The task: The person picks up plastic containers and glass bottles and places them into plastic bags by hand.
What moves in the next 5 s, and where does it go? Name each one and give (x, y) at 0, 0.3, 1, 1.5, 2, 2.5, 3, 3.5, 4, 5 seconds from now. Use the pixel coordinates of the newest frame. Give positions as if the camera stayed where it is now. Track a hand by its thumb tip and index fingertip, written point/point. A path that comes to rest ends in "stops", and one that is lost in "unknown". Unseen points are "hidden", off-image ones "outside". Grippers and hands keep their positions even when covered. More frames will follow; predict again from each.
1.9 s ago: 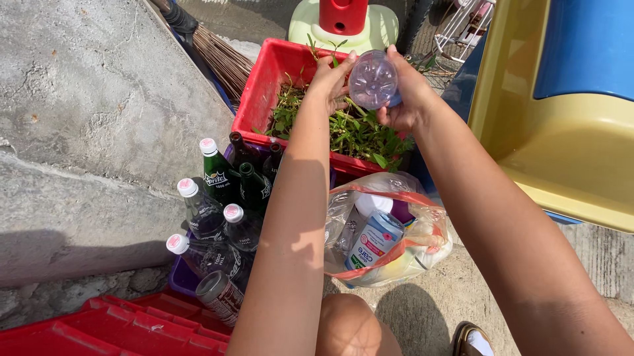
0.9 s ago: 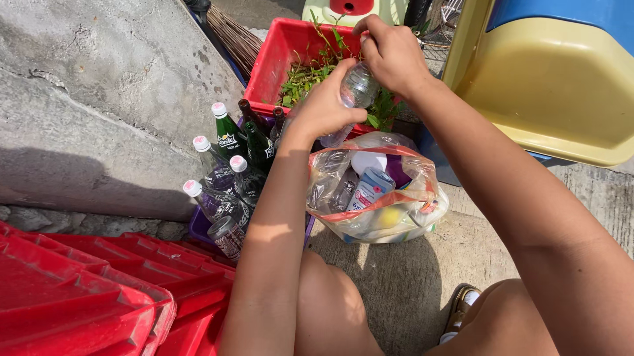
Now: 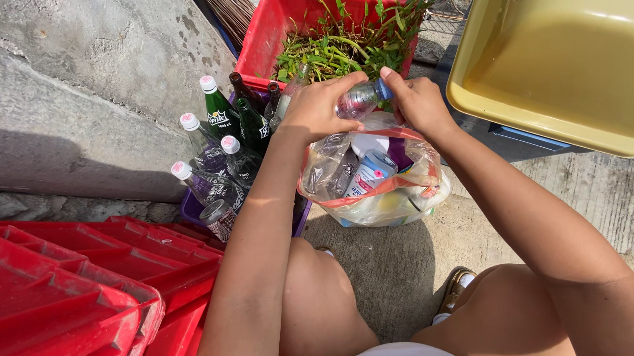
clear plastic bottle with blue cap: (359, 101) (373, 151) (394, 162) (399, 168) (404, 173) stops
clear glass bottle with brown label: hidden (275, 139) (275, 139) (275, 139) (305, 103) (295, 151) (311, 155) stops
green plastic alcohol bottle: (316, 112) (316, 112) (316, 112) hidden hidden hidden (328, 108) (330, 110) (321, 105) (365, 124)
left hand: (361, 134)/(364, 77) (345, 163)/(341, 130) (331, 146)/(329, 134) (219, 85)/(226, 82) (269, 68)/(274, 69) (297, 92)/(292, 92) (306, 116)/(303, 114) (296, 118)/(295, 115) (298, 127)/(286, 118) (316, 109)/(316, 101)
right hand: (386, 75)/(396, 108) (383, 136)/(395, 127) (397, 166)/(404, 151) (292, 139)/(292, 106) (323, 60)/(326, 53) (311, 124)/(304, 114) (331, 126)/(329, 117) (327, 120)/(333, 108) (325, 117)/(333, 98) (393, 120)/(395, 89)

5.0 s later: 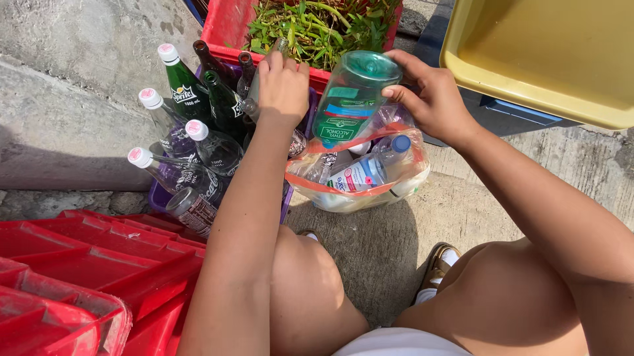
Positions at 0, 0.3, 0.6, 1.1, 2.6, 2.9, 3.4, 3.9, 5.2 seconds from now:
clear drawstring bag of plastic containers: (362, 168) (361, 168) (374, 167) (381, 160) (604, 161) (587, 154) outside outside outside
clear glass bottle with brown label: (289, 136) (270, 127) (270, 127) (270, 127) (270, 127) (270, 127) (270, 127) (270, 127) hidden
green plastic alcohol bottle: (352, 99) (364, 128) (362, 144) (570, 123) (570, 123) (570, 123) (570, 123) hidden hidden
left hand: (298, 82)/(298, 74) (318, 201)/(316, 189) (340, 173)/(334, 175) (377, 146)/(367, 152) (481, 188)/(482, 195) (482, 183)/(482, 190) (496, 178)/(471, 180) (320, 194)/(303, 186) outside
right hand: (385, 94)/(388, 59) (389, 125)/(384, 97) (395, 147)/(377, 125) (410, 200)/(408, 189) outside (598, 123)/(632, 106) (536, 161)/(543, 161) (363, 210)/(352, 193) outside

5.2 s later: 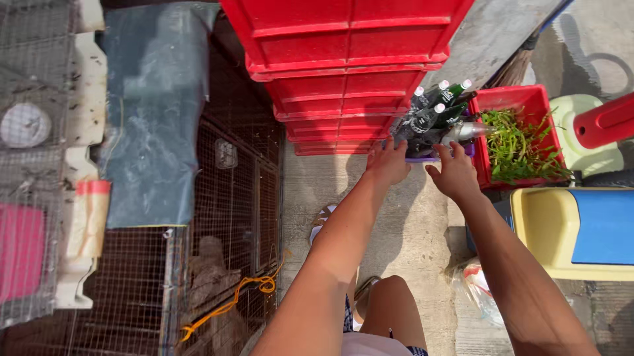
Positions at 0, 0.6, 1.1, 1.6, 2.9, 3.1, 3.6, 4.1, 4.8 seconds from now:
roll of beige plastic bags: (87, 220) (87, 220) (111, 197) (220, 211) (233, 288) (172, 315) (118, 340) (157, 309) outside
beige plastic bag with red drawstring: hidden hidden hidden hidden (302, 288) (244, 297) (217, 290) (267, 290) (177, 332)
left hand: (410, 169)/(403, 140) (153, 211)/(136, 210) (126, 217)/(111, 213) (235, 234)/(240, 192) (267, 284)/(271, 239) (142, 275)/(200, 251) (93, 295)/(144, 271) (189, 274)/(176, 240) (119, 325)/(137, 285)
right hand: (426, 170)/(436, 146) (242, 201)/(230, 173) (223, 244)/(217, 225) (270, 180)/(245, 174) (272, 238)/(286, 241) (223, 242)/(233, 244) (208, 225)/(228, 232) (210, 250)/(226, 213) (114, 295)/(141, 282)

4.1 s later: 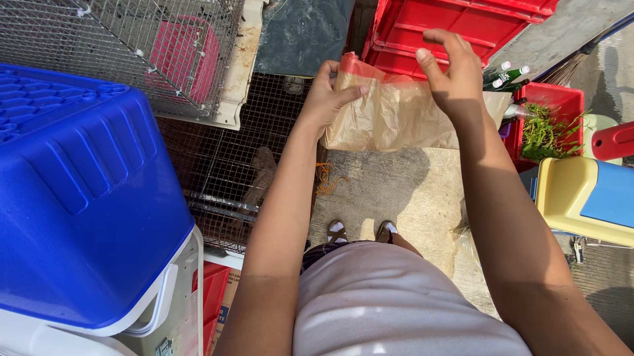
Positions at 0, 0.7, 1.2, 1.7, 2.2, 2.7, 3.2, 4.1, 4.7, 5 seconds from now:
roll of beige plastic bags: (345, 104) (300, 127) (283, 130) (315, 116) (312, 111) (349, 84) (279, 68) (295, 77) stops
beige plastic bag with red drawstring: (416, 117) (345, 129) (347, 119) (333, 115) (342, 122) (376, 89) (434, 145) (435, 93) (477, 141) (480, 136)
left hand: (367, 89)/(350, 70) (315, 108)/(312, 97) (275, 106)/(283, 89) (290, 74)/(315, 71) (320, 61)/(319, 73) (354, 29)/(362, 44) (220, 7)/(251, 10) (443, 105)/(429, 106) (433, 104)/(444, 112) (462, 123)/(471, 132)
right hand: (421, 54)/(431, 37) (331, 78)/(335, 84) (357, 52)/(361, 58) (339, 63)/(330, 76) (335, 50)/(341, 47) (383, 1)/(394, 5) (477, 83)/(482, 86) (463, 75)/(466, 68) (574, 157)/(580, 154) (507, 160)/(532, 148)

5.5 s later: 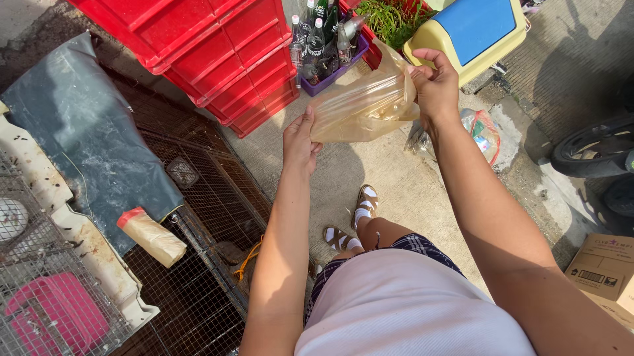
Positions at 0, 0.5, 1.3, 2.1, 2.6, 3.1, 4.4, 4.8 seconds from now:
beige plastic bag with red drawstring: (365, 104) (404, 74) (409, 53) (409, 112) (396, 95) (400, 85) (403, 108) (403, 101)
left hand: (307, 109)/(319, 113) (383, 69)/(385, 78) (381, 26)/(390, 36) (394, 112)/(394, 117) (376, 71)/(372, 75) (402, 105)/(399, 102) (390, 102)/(392, 97) (378, 73)/(390, 77)
right hand: (408, 69)/(413, 53) (426, 67)/(428, 50) (404, 87)/(403, 89) (409, 124)/(410, 123) (406, 112)/(404, 109) (401, 109)/(402, 110) (420, 118)/(417, 113) (437, 122)/(430, 116)

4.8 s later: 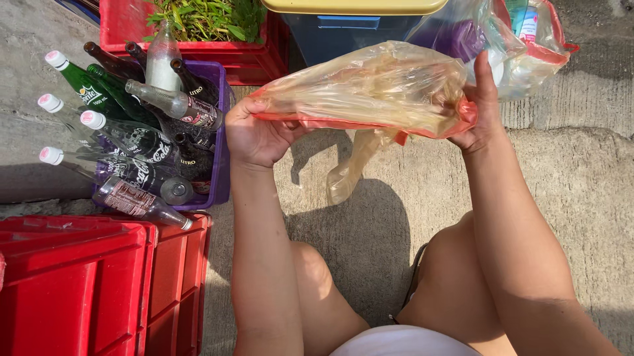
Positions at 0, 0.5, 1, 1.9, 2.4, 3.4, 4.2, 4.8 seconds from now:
clear glass bottle with brown label: (178, 105) (178, 105) (178, 105) (178, 105) (178, 105) (178, 105) (178, 105) (281, 87)
beige plastic bag with red drawstring: (365, 94) (382, 112) (381, 119) (365, 124) (362, 143) (311, 116) (313, 97) (283, 112)
left hand: (263, 97)/(295, 79) (332, 103)/(339, 91) (344, 128)/(329, 110) (344, 115)/(318, 85) (341, 130)/(323, 115) (264, 106)/(257, 112) (261, 125)/(271, 124) (259, 128)/(270, 128)
right hand: (472, 63)/(433, 66) (445, 71)/(426, 72) (434, 75)/(412, 84) (426, 81)/(401, 88) (411, 112)/(403, 93) (367, 95)/(358, 101) (207, 108)/(206, 76) (280, 83)/(295, 61)

